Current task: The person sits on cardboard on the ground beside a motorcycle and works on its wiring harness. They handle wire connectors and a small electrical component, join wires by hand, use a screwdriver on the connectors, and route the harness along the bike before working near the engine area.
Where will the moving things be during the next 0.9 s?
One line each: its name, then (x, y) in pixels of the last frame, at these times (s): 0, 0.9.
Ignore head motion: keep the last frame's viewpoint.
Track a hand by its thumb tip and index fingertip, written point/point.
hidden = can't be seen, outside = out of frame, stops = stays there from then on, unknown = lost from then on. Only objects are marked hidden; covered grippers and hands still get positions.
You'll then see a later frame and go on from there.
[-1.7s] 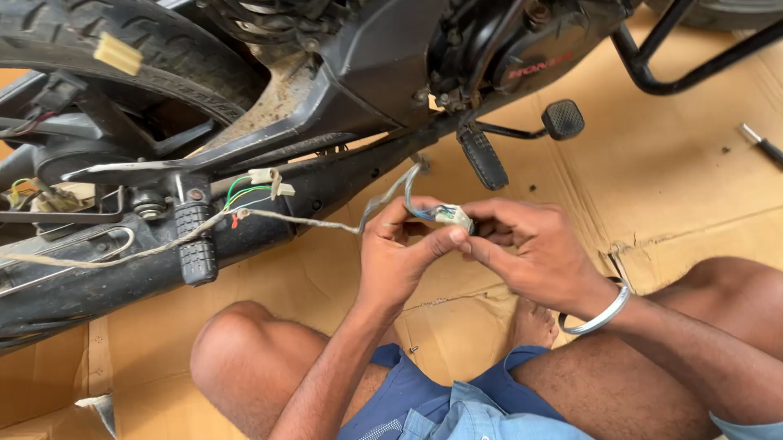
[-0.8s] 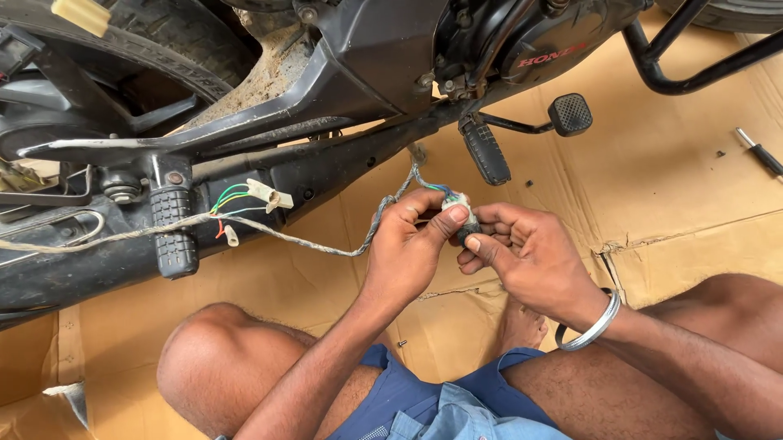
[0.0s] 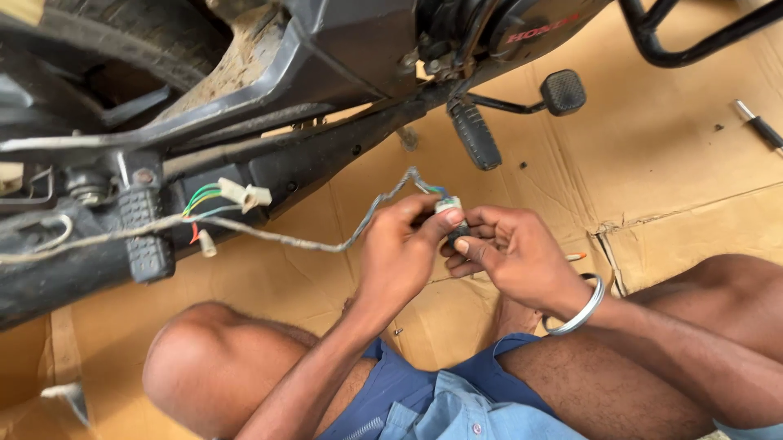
small black relay: (458, 232) (442, 246)
left hand: (456, 212)/(452, 207) (417, 207)/(448, 220)
right hand: (460, 245)/(446, 232) (449, 266)/(437, 245)

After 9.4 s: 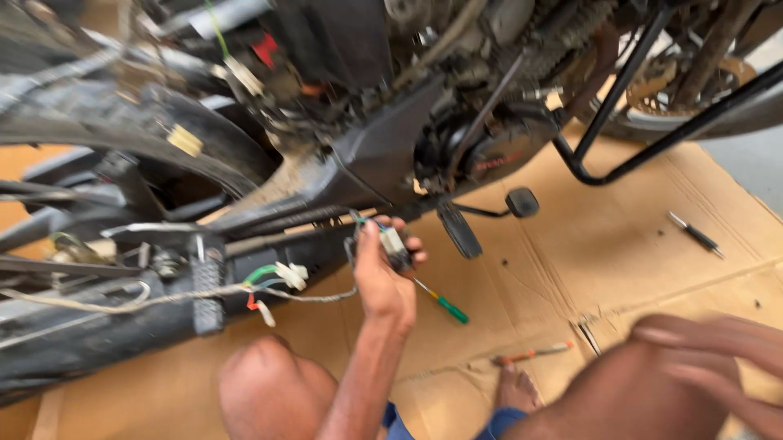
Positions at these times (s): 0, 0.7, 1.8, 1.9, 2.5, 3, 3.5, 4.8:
wiring harness with white connectors: (269, 290) (276, 286) (260, 282) (260, 281) (276, 276) (311, 280) (376, 262) (265, 276)
small black relay: (400, 259) (459, 253) (453, 247) (452, 247) (466, 252) hidden hidden (486, 249)
left hand: (365, 226)/(380, 226) (428, 245)/(436, 229) (426, 243)/(427, 227) (427, 243)/(428, 227) (436, 247)/(435, 243) (427, 250)/(423, 236) (411, 248)/(414, 259) (441, 273)/(455, 265)
right hand: (656, 377)/(642, 321) (455, 267)/(458, 252) (449, 255)/(453, 230) (448, 256)/(452, 232) (448, 255)/(442, 218) (443, 246)/(439, 222) (436, 235)/(447, 221) (449, 224)/(456, 220)

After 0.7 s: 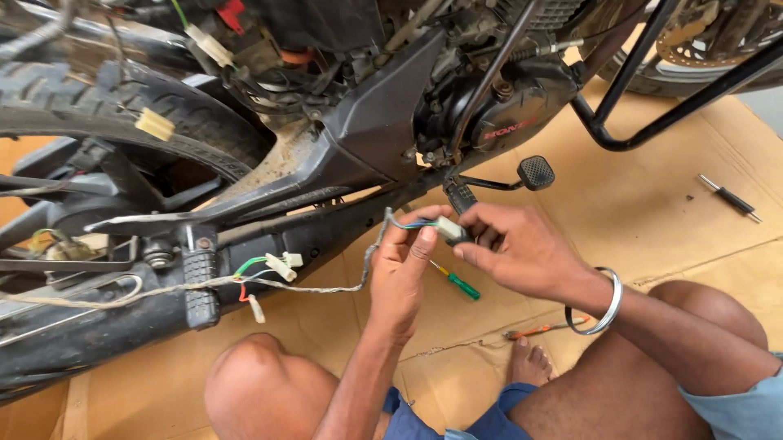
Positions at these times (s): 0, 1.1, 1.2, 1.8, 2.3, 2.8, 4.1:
wiring harness with white connectors: (267, 281) (251, 276) (252, 274) (268, 269) (303, 273) (371, 252) (253, 272)
small black relay: (462, 236) (454, 231) (453, 232) (468, 237) hidden hidden (490, 234)
left hand: (428, 229)/(436, 211) (425, 227)/(427, 209) (428, 227)/(428, 209) (438, 230)/(437, 225) (429, 233)/(424, 218) (411, 233)/(415, 243) (442, 261)/(458, 249)
right hand: (459, 251)/(462, 234) (450, 240)/(453, 214) (450, 241)/(452, 216) (450, 240)/(441, 201) (444, 231)/(437, 205) (435, 220)/(447, 204) (449, 208)/(456, 203)

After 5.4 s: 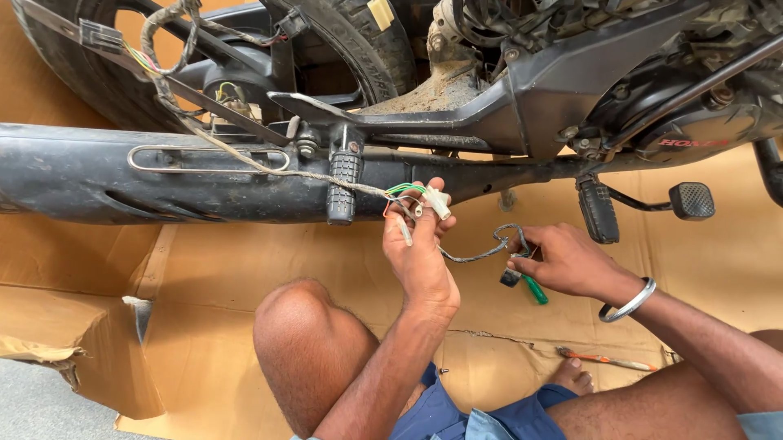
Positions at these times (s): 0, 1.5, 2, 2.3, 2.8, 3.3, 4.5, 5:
small black relay: (510, 277) (451, 296) (446, 286) (475, 295) (470, 293) (480, 283) (475, 287) (470, 305)
left hand: (426, 200)/(419, 189) (417, 200)/(434, 200) (410, 191)/(437, 199) (414, 189)/(439, 201) (413, 189)/(437, 203) (414, 199)/(424, 203) (418, 201)/(426, 206) (401, 220)/(428, 178)
right hand: (514, 263)/(518, 251) (453, 231)/(444, 205) (453, 234)/(440, 205) (464, 233)/(458, 210) (470, 195)/(446, 177) (473, 217)/(448, 209) (469, 223)/(462, 211) (472, 196)/(468, 183)

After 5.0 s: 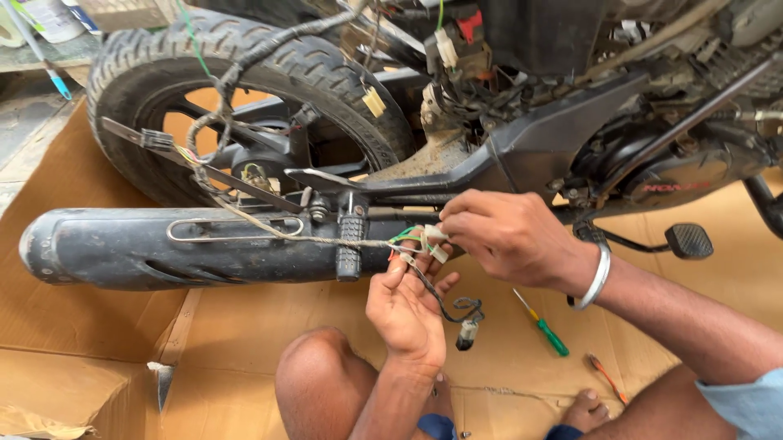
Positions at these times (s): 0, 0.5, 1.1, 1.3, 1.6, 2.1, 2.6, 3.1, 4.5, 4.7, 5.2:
wiring harness with white connectors: (410, 247) (393, 247) (391, 250) (391, 252) (388, 255) (381, 253) (387, 255) (387, 256) (395, 257) (394, 258) (406, 260)
small black relay: (464, 342) (458, 329) (456, 328) stops
left hand: (396, 267)/(418, 230) (385, 261)/(402, 255) (384, 267)/(399, 264) (387, 267)/(403, 261) (386, 268)/(405, 255) (382, 268)/(402, 257) (381, 266)/(403, 250) (380, 267)/(395, 258) (388, 265)/(401, 256) (387, 266)/(404, 252) (389, 265)/(418, 235)
right hand: (453, 242)/(447, 231) (422, 280)/(405, 264) (416, 290)/(401, 280) (416, 290)/(401, 277) (419, 286)/(402, 279) (414, 283)/(395, 273) (419, 276)/(408, 261) (413, 286)/(413, 276) (427, 277)/(409, 267) (424, 283)/(412, 272) (466, 266)/(454, 253)

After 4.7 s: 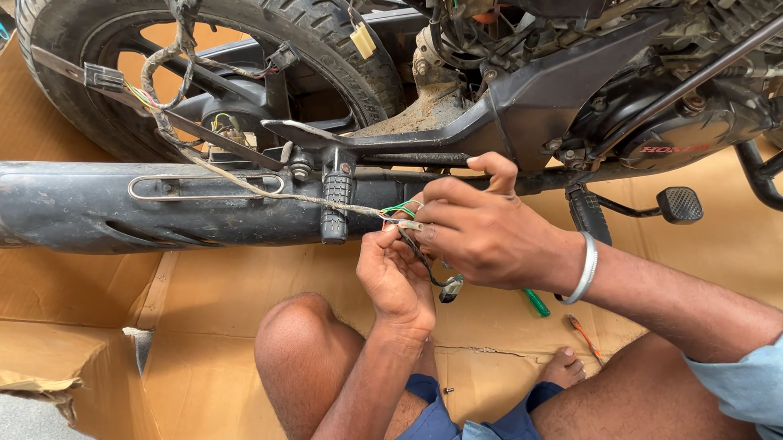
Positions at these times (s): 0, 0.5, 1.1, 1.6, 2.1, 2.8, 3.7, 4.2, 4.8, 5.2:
wiring harness with white connectors: (394, 219) (406, 222) (413, 211) (407, 210) (412, 214) (413, 212) (396, 198) (397, 204) stops
small black relay: (447, 295) (453, 294) (468, 279) (477, 279) (486, 279) (538, 247) (528, 251) (523, 253) (517, 241) (518, 232)
left hand: (386, 228)/(403, 213) (389, 227)/(420, 195) (401, 223)/(419, 191) (389, 214)/(398, 190) (413, 230)/(426, 181) (424, 234)/(427, 175) (525, 235)/(518, 215) (525, 240)/(525, 230) (531, 242)/(524, 220) (522, 237)/(518, 217)
right hand: (429, 246)/(416, 234) (474, 228)/(463, 214) (460, 240)/(458, 222) (470, 242)/(470, 223) (487, 284)/(478, 250) (541, 230)/(531, 219) (546, 203)/(541, 198) (538, 205)/(536, 178) (533, 229)/(541, 213) (534, 221)/(543, 208)

